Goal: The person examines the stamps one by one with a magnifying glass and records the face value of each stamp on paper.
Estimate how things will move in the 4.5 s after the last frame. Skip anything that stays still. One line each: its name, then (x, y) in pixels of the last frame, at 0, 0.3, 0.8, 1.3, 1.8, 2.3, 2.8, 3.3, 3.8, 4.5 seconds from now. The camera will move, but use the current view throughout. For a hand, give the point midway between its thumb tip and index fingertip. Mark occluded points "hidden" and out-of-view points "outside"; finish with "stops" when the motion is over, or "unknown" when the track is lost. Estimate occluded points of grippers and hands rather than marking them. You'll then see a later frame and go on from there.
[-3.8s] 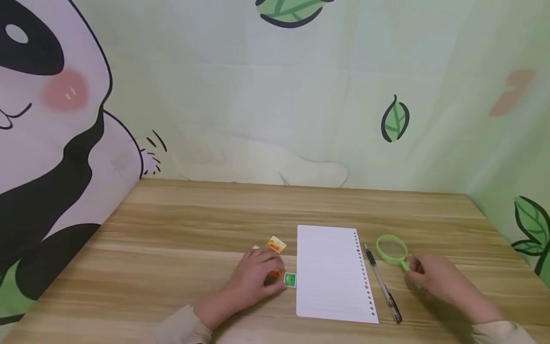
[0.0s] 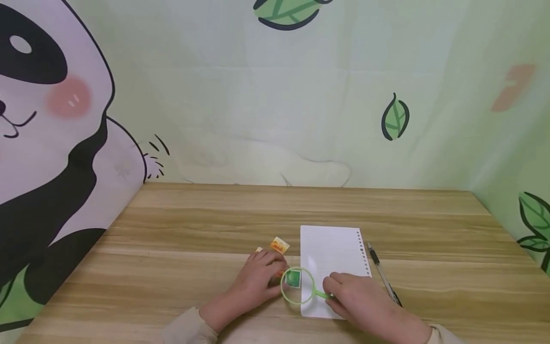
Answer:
green magnifying glass: (313, 291) (322, 279) (357, 258) (383, 244) (404, 249) (408, 254) (410, 256) (400, 247) stops
left hand: (286, 270) (285, 273) (291, 269) (302, 273) (304, 276) stops
right hand: (321, 287) (331, 278) (356, 262) (380, 253) (397, 258) (403, 262) (405, 261) (385, 250) (367, 256) (366, 258)

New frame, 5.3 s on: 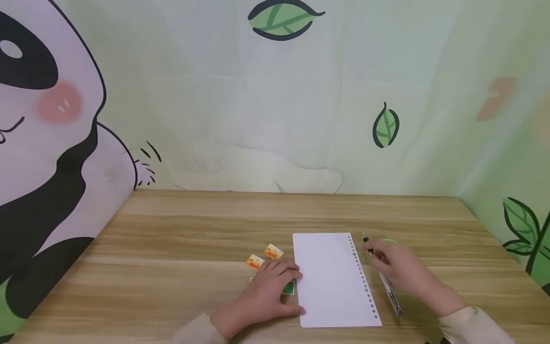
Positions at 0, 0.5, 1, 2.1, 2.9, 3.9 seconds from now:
black and clear pen: (382, 273) (360, 270) (350, 261) (361, 245) (345, 249) (343, 257)
right hand: (355, 246) (347, 245) (337, 248) (324, 235) (306, 244) (306, 251)

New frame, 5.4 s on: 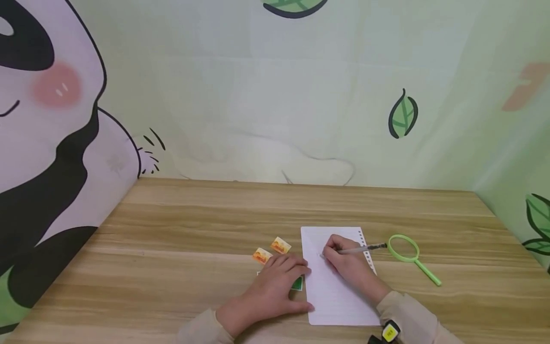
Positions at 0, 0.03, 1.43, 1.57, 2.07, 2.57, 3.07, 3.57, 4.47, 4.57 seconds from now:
black and clear pen: (354, 250) (354, 250) (357, 249) (357, 249) (357, 248) (357, 248) (358, 247) (356, 247) (378, 240) (381, 241)
right hand: (318, 246) (317, 246) (322, 244) (322, 245) (323, 246) (322, 246) (320, 244) (320, 239) (335, 231) (337, 232)

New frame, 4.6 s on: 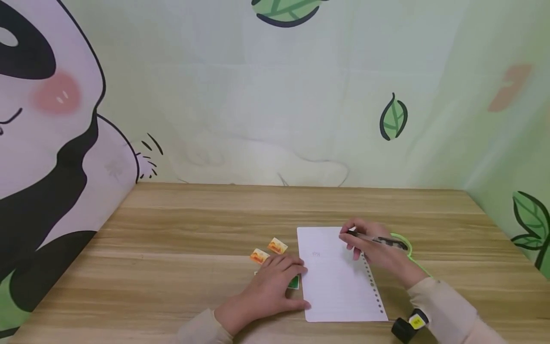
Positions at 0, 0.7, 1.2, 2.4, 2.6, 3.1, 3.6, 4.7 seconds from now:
black and clear pen: (374, 239) (375, 255) (375, 260) (386, 271) (386, 271) (387, 276) (387, 280) (388, 286)
right hand: (332, 231) (350, 233) (357, 230) (361, 237) (361, 240) (361, 244) (359, 246) (393, 239)

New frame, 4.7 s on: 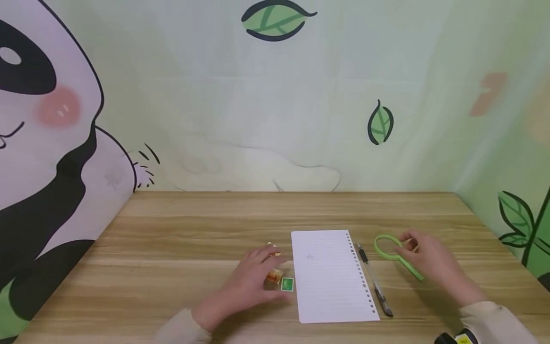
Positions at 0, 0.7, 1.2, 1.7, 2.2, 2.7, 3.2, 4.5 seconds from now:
green magnifying glass: (398, 256) (398, 256) (397, 256) (395, 256) (388, 242) (365, 230) (315, 248) (267, 290)
left hand: (285, 269) (258, 272) (254, 273) stops
right hand: (384, 240) (395, 258) (394, 263) (396, 261) (393, 250) (375, 240) (335, 252) (288, 285)

